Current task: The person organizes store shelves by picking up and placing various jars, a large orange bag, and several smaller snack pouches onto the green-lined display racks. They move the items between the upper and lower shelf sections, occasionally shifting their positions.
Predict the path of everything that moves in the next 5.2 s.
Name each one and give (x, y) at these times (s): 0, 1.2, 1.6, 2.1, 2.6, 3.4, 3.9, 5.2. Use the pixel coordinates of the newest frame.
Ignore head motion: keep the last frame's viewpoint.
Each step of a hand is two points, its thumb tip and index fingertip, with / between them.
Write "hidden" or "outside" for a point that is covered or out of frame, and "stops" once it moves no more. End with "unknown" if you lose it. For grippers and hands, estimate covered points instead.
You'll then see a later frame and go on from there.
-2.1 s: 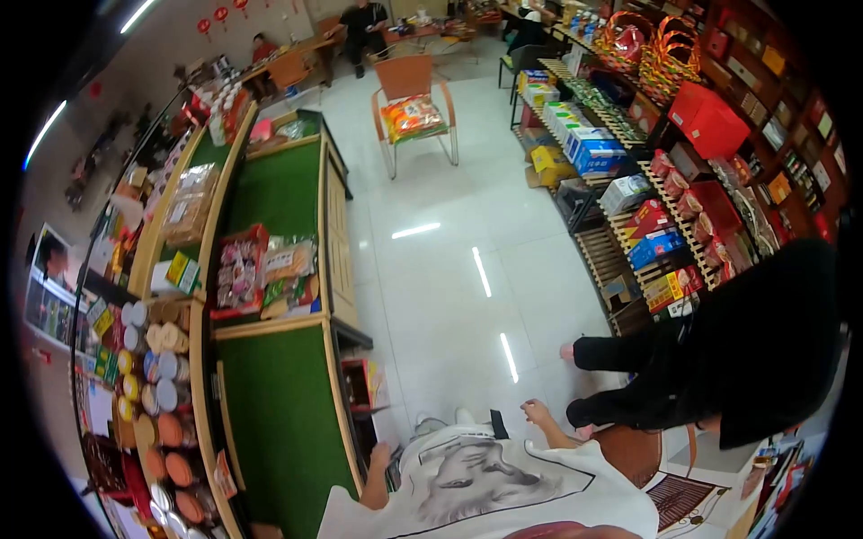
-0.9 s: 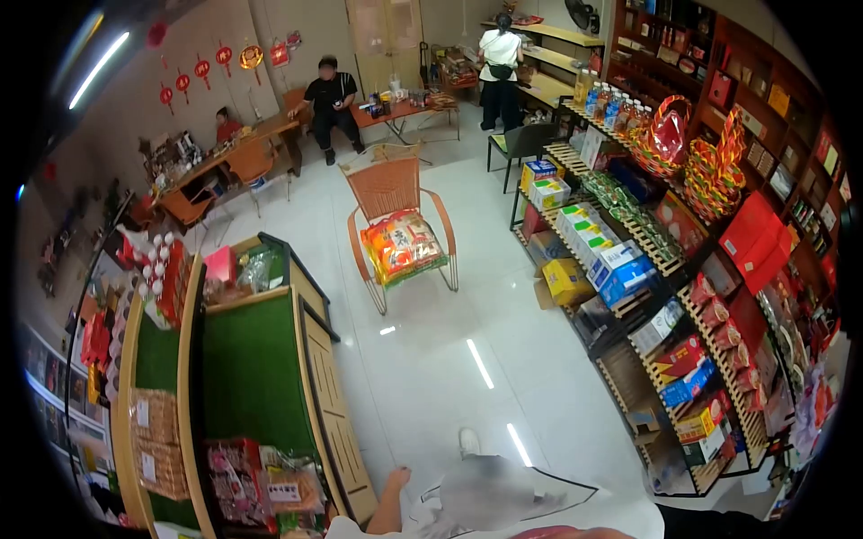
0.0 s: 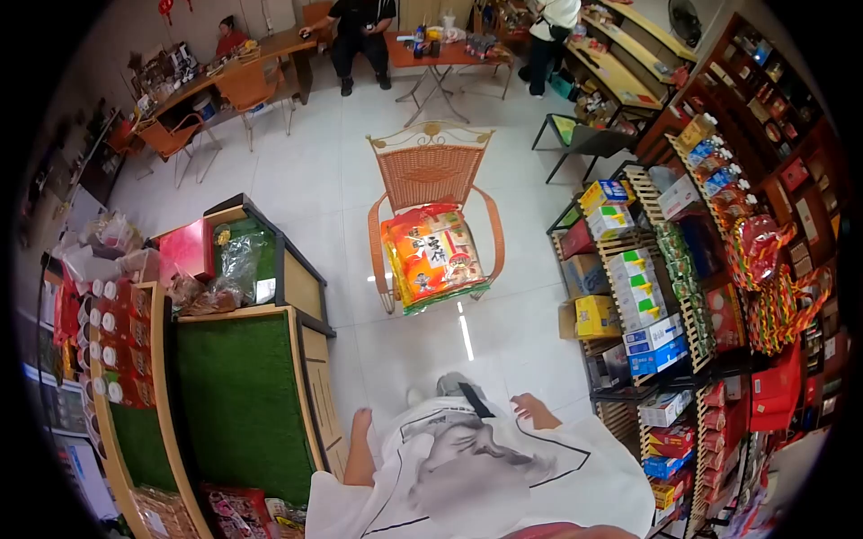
orange-red rice cracker bag: (433, 252) (427, 239) (434, 252) (411, 380) outside outside outside hidden
left hand: (368, 405)/(369, 410) (414, 255)/(402, 265) (424, 270)/(411, 277) (431, 411)/(414, 424) (463, 538)/outside outside outside outside
right hand: (508, 398)/(511, 402) (450, 230)/(454, 235) (463, 237)/(456, 250) (417, 339)/(409, 348) (377, 516)/(374, 511) outside outside outside

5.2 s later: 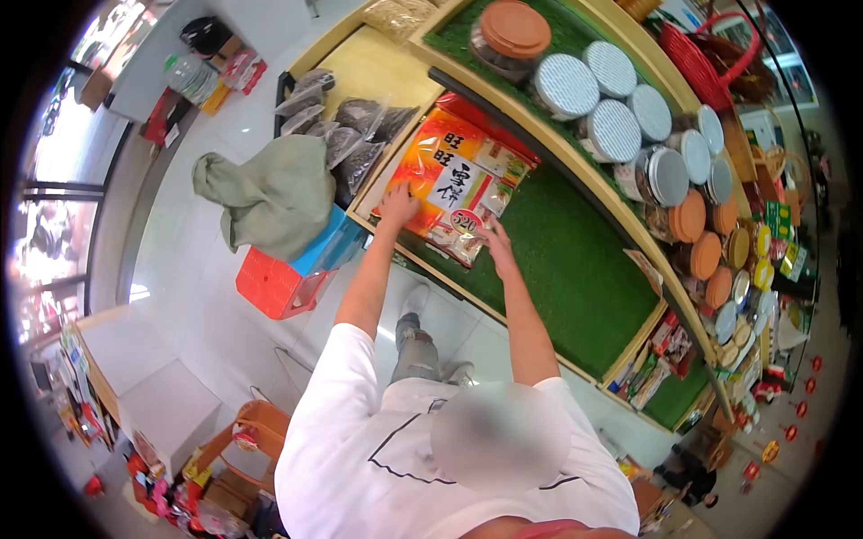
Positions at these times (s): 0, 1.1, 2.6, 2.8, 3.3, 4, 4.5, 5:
left hand: (417, 202)/(406, 180) (507, 405)/(498, 402) (594, 473)/(594, 466) (598, 474)/(597, 467) (611, 460)/(607, 452) (624, 485)/(624, 478) (623, 473)/(629, 463) (626, 487)/(630, 479)
right hand: (480, 233)/(490, 219) (446, 478)/(442, 471) (513, 513)/(509, 509) (540, 524)/(537, 520) (553, 512)/(549, 509) (605, 508)/(601, 506) (610, 495)/(601, 495) (609, 499)/(608, 497)

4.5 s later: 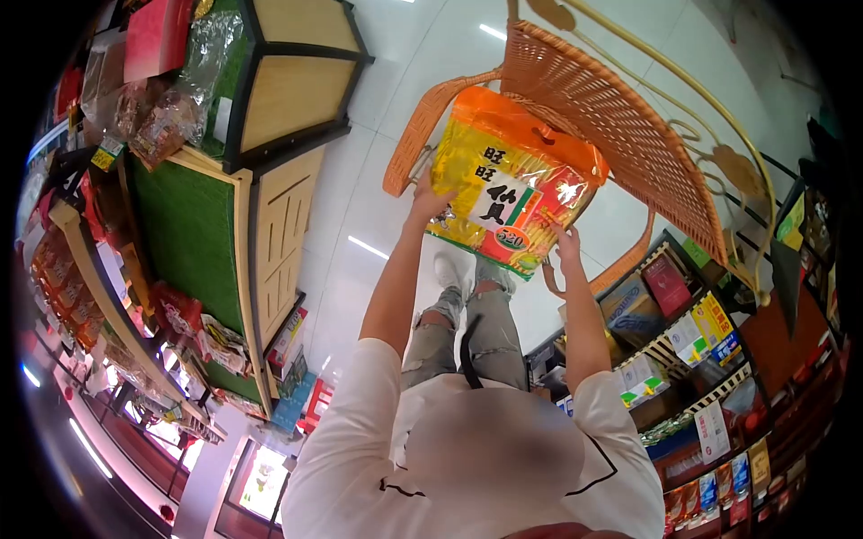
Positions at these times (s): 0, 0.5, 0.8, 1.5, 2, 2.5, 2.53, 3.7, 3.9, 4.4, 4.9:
yellow-orange rice cracker bag: (512, 185) (511, 221) (480, 285) (279, 408) (287, 420) (273, 421) (270, 420) (250, 413) (247, 408) stops
left hand: (454, 191)/(429, 162) (468, 233)/(444, 207) (420, 340)/(395, 312) (291, 439)/(288, 428) (304, 436)/(307, 433) (287, 438)/(291, 435) (286, 437)/(289, 434) (265, 429)/(265, 426) (262, 425)/(261, 421) (248, 420)/(244, 421) (255, 418)/(250, 420)
right hand: (553, 221)/(564, 220) (543, 254)/(535, 252) (528, 289)/(515, 283) (297, 417)/(291, 401) (274, 420)/(264, 407) (262, 422)/(257, 413) (261, 422)/(256, 413) (246, 413)/(241, 407) (247, 412)/(242, 406) (238, 412)/(233, 405) (282, 413)/(283, 408)

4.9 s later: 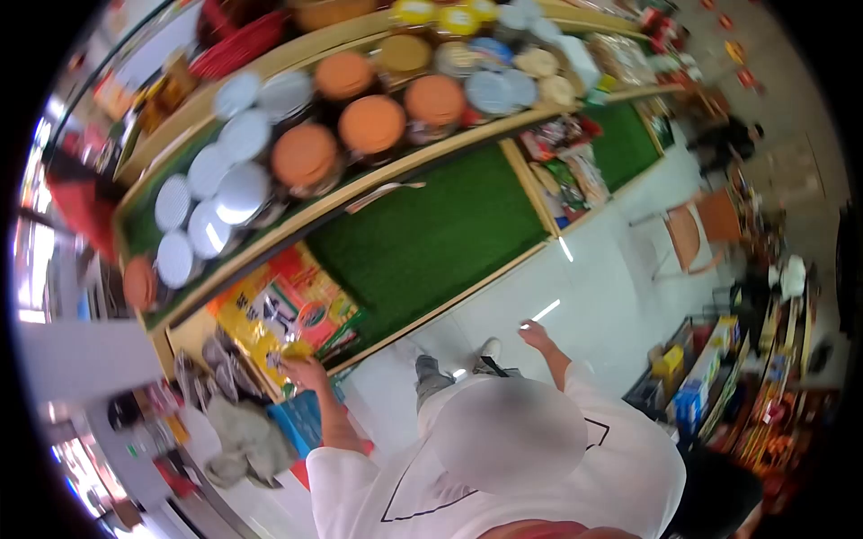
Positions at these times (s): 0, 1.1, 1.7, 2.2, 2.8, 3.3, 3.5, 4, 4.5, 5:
clear snack pouch with white label: (586, 175) (586, 175) (586, 175) (586, 175) (588, 180) (578, 204) (559, 240) (523, 275) (488, 253) (457, 243)
left hand: (307, 357)/(280, 357) (557, 304)/(551, 294) (565, 243)/(560, 240) (592, 196)/(579, 193) (607, 192)/(592, 196) (601, 227)/(582, 227) (588, 263)/(566, 265) (555, 299)/(530, 303) (514, 277)/(492, 278) (477, 268)/(456, 264)
right hand: (515, 332)/(518, 324) (596, 392)/(590, 393) (621, 327)/(615, 329) (622, 200)/(618, 198) (604, 178)/(596, 175) (604, 207)/(594, 201) (583, 240)/(574, 230) (553, 274)/(540, 261) (522, 253)/(508, 239) (484, 253)/(475, 236)

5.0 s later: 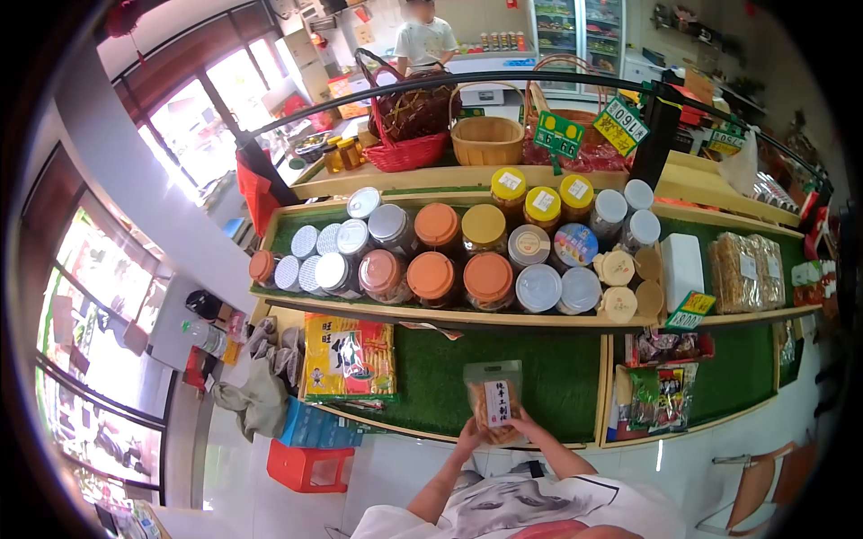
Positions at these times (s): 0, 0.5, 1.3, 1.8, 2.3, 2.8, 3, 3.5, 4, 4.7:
clear snack pouch with white label: (495, 400) (459, 393) stops
green snack pouch: (643, 398) (643, 398) (643, 398) (643, 398) (644, 409) (592, 432) (554, 424) (456, 390) stops
left hand: (487, 428)/(478, 415) (442, 428)/(437, 409) (521, 464)/(517, 450) (645, 417)/(639, 412) (633, 424)/(630, 414) (579, 449)/(577, 440) (548, 443)/(544, 435) (451, 410)/(444, 396) (447, 412)/(428, 404) (591, 431)/(592, 418)
right hand: (500, 421)/(511, 403) (450, 424)/(465, 407) (613, 430)/(610, 431) (656, 415)/(663, 413) (648, 425)/(647, 417) (594, 455)/(597, 440) (561, 447)/(562, 431) (466, 416)/(470, 399) (491, 436)/(493, 420) (668, 427)/(682, 424)

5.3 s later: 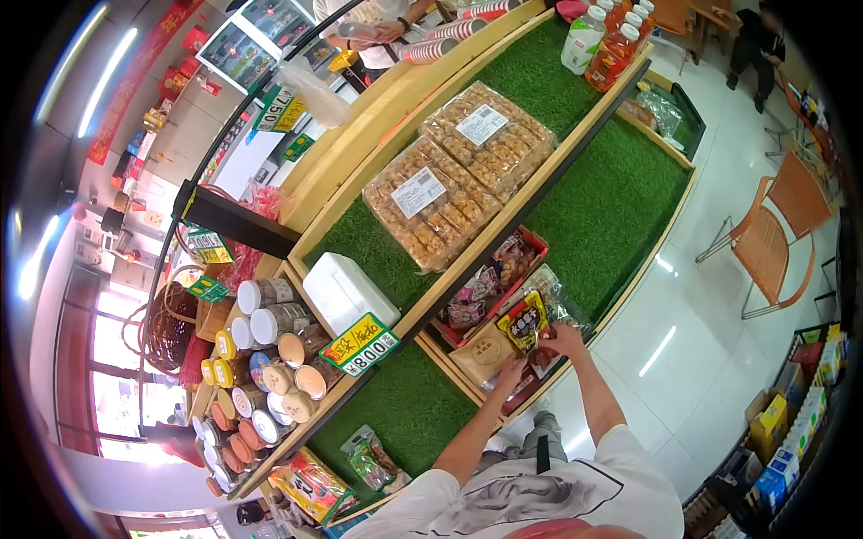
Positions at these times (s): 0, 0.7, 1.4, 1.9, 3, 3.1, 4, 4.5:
yellow-red snack pouch: (529, 331) (529, 349) (438, 428) (411, 444) (402, 448) (402, 448) (402, 448) hidden
brown kraft paper pouch: (491, 360) (491, 360) (491, 360) (491, 360) (496, 364) (499, 364) (426, 425) (401, 446)
left hand: (525, 359)/(519, 353) (520, 360)/(524, 357) (429, 445)/(430, 440) (401, 463)/(390, 458) (493, 388)/(485, 388) (496, 384)/(485, 386) (416, 453)/(408, 446) (405, 471)/(387, 466)
right hand: (539, 344)/(552, 333) (529, 375)/(529, 369) (435, 452)/(437, 444) (406, 465)/(406, 458) (531, 372)/(536, 362) (530, 373)/(536, 363) (443, 458)/(450, 445) (423, 473)/(430, 457)

